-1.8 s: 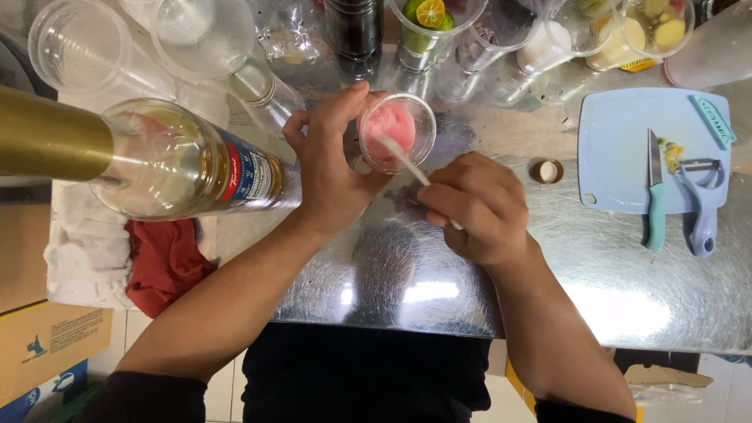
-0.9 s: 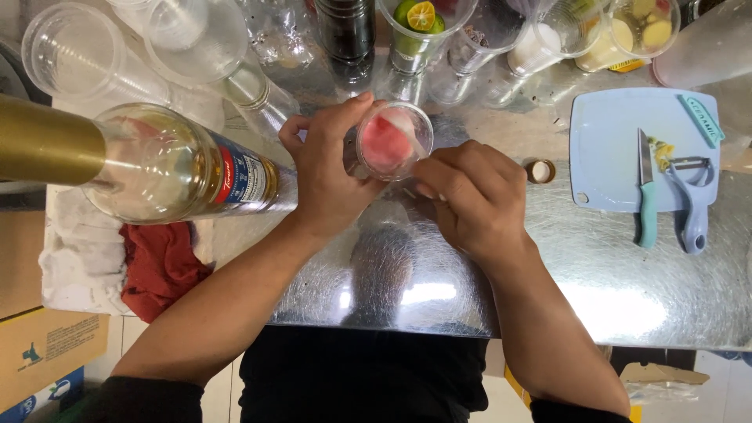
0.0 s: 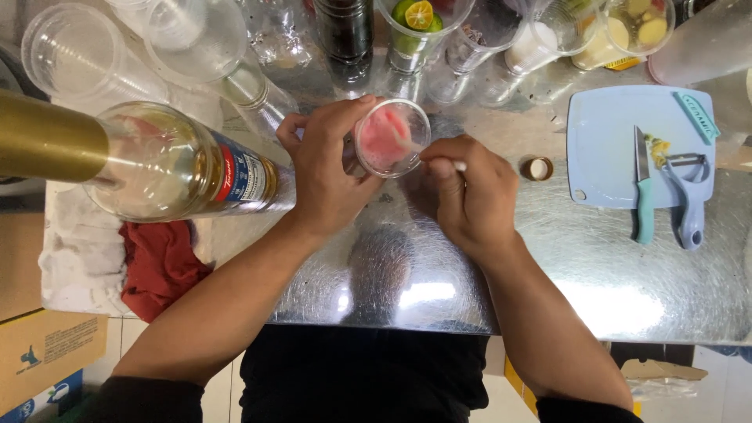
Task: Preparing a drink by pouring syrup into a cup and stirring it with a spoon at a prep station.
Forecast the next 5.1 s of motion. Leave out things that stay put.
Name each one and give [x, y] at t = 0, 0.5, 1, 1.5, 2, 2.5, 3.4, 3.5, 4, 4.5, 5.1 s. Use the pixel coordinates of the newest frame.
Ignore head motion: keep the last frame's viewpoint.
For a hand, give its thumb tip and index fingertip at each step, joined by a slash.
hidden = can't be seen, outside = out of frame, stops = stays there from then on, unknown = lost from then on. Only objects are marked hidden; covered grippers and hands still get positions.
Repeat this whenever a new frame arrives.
clear plastic cup with pink drink: [390, 139] [391, 137] [388, 140] [388, 140] [389, 137] [389, 136] [388, 135] [390, 134] [459, 120] [476, 117] [476, 117]
white plastic spoon: [423, 154] [453, 147] [428, 153] [439, 145] [448, 137] [423, 149] [440, 137] [430, 141] [468, 147] [497, 141] hidden
gold bottle cap: [537, 169] [537, 169] [537, 169] [537, 169] [537, 169] [537, 169] [537, 169] [537, 169] hidden hidden [513, 214]
left hand: [403, 152]/[368, 106] [398, 154]/[366, 104] [410, 157]/[365, 106] [402, 153]/[363, 106] [398, 149]/[364, 103] [404, 153]/[364, 105] [410, 161]/[362, 99] [413, 171]/[359, 95] [430, 207]/[410, 140] [383, 331]/[401, 297] [194, 260]/[12, 197]
right hand: [438, 160]/[428, 158] [502, 184]/[476, 165] [446, 156]/[433, 157] [468, 178]/[449, 166] [503, 139]/[470, 141] [447, 157]/[432, 155] [467, 143]/[457, 127] [426, 160]/[465, 95] [444, 146]/[517, 65] [504, 167]/[569, 85] [505, 239]/[487, 215]

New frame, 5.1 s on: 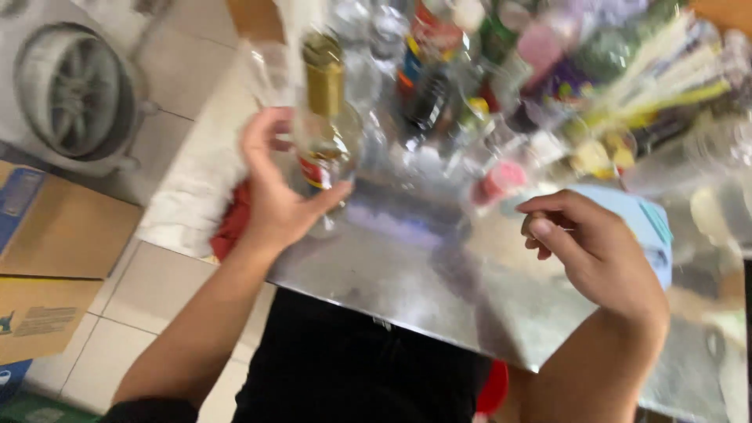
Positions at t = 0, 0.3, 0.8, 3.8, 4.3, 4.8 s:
glass syrup bottle with gold neck: [324, 141] [329, 133] [336, 134] outside [502, 18] hidden
gold bottle cap: [532, 224] [389, 52] [326, 53] hidden hidden hidden
left hand: [346, 183]/[278, 115] [357, 170]/[287, 95] [355, 167]/[312, 101] outside outside [286, 164]/[300, 149]
right hand: [533, 220]/[519, 211] [388, 76]/[400, 31] [336, 64]/[272, 29] outside outside [416, 93]/[410, 88]

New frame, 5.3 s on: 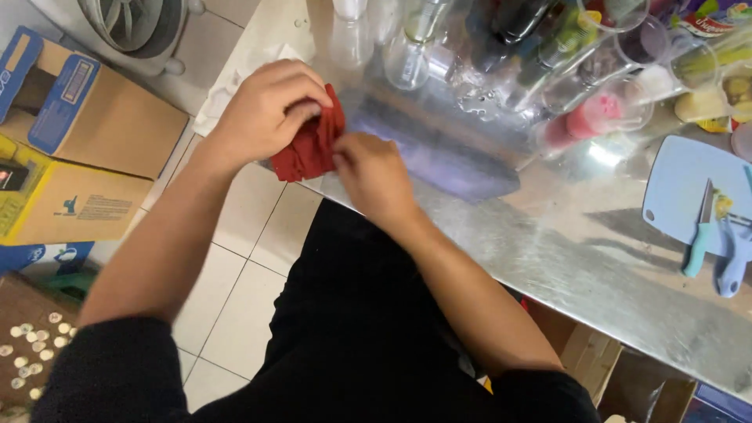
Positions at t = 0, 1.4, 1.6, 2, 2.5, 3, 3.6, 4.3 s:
red cloth: [310, 141] [499, 111] [510, 104] [541, 140] [616, 235] [685, 332] outside outside
left hand: [314, 102]/[323, 107] [482, 123]/[483, 77] [491, 111]/[512, 65] [507, 148]/[555, 125] [589, 247]/[622, 236] [653, 315]/[740, 314] [585, 262]/[613, 257] [563, 272]/[584, 270]
right hand: [339, 159]/[337, 154] [455, 174]/[459, 175] [457, 160]/[458, 155] [473, 185]/[470, 175] [553, 259]/[571, 267] [642, 334]/[694, 331] [738, 370]/outside outside

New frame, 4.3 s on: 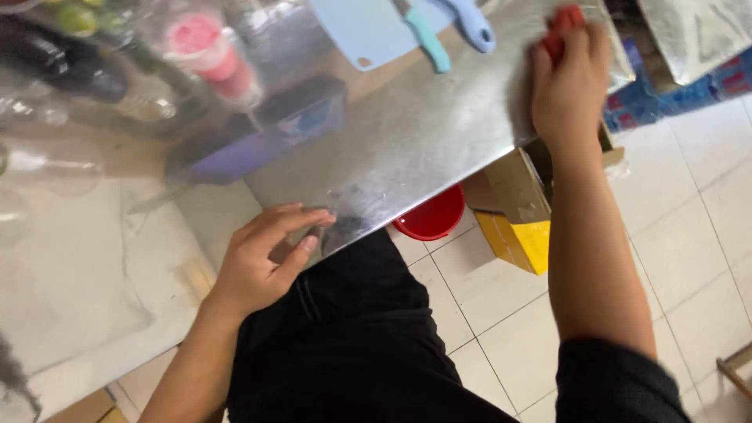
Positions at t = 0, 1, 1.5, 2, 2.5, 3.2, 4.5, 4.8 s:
white plastic spoon: hidden hidden hidden hidden hidden hidden [196, 39] [198, 11]
red cloth: [563, 35] [54, 261] outside outside outside [27, 319] [0, 342] [0, 342]
left hand: [314, 237]/[326, 217] [61, 296]/outside outside outside outside outside [158, 151]/[57, 72] [224, 60]/outside
right hand: [541, 48]/[556, 32] outside outside outside outside outside [155, 55]/[149, 34] [164, 11]/[161, 5]

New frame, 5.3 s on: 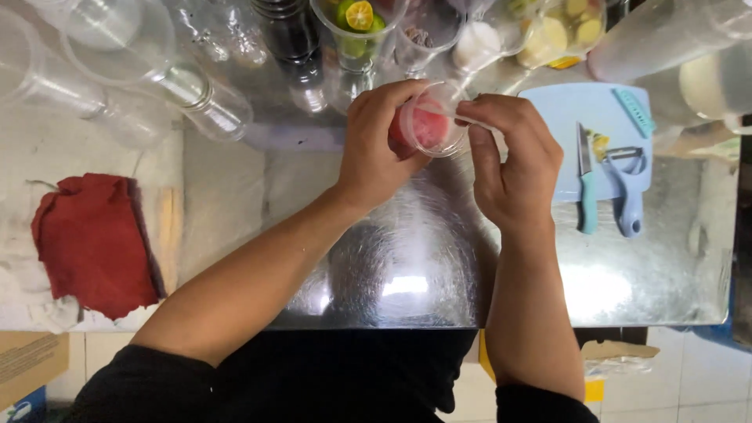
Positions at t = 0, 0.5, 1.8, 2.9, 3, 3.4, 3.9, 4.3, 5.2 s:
clear plastic cup with pink drink: [429, 120] [429, 117] [419, 110] [416, 107] [415, 110] [416, 112] [421, 115] [419, 111] [425, 118]
white plastic spoon: [456, 118] [462, 124] [464, 108] [448, 107] [455, 108] [468, 119] [439, 117] [483, 112] [462, 123]
left hand: [439, 144]/[423, 87] [438, 125]/[418, 78] [437, 124]/[403, 76] [437, 124]/[403, 72] [431, 123]/[405, 72] [437, 129]/[407, 75] [432, 121]/[414, 73] [438, 133]/[402, 68] [440, 131]/[412, 75]
right hand: [480, 122]/[466, 110] [484, 126]/[482, 118] [496, 135]/[491, 133] [497, 145]/[487, 141] [491, 142]/[478, 139] [505, 122]/[495, 119] [477, 132]/[461, 130] [531, 139]/[519, 127] [487, 133]/[480, 119]

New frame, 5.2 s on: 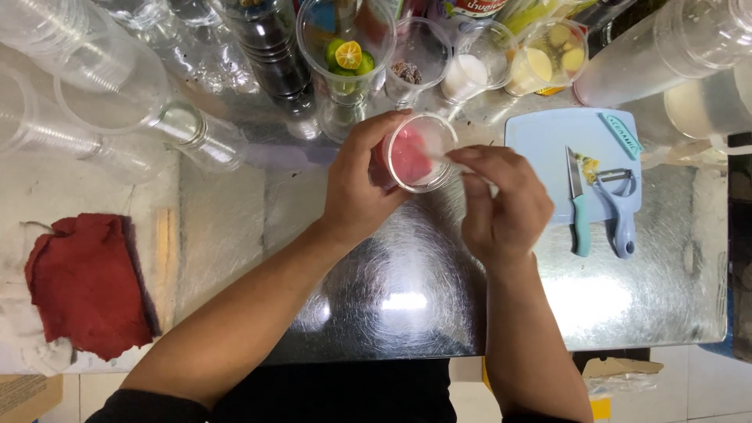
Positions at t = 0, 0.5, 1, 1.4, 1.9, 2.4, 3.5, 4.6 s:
white plastic spoon: [452, 163] [493, 156] [473, 164] [500, 166] [456, 166] [437, 166] [509, 149] [489, 152]
right hand: [477, 174]/[469, 159] [535, 181]/[526, 163] [513, 171]/[505, 156] [561, 193]/[562, 174] [492, 180]/[486, 169] [465, 176]/[457, 167] [580, 176]/[579, 164] [561, 163]/[551, 148]

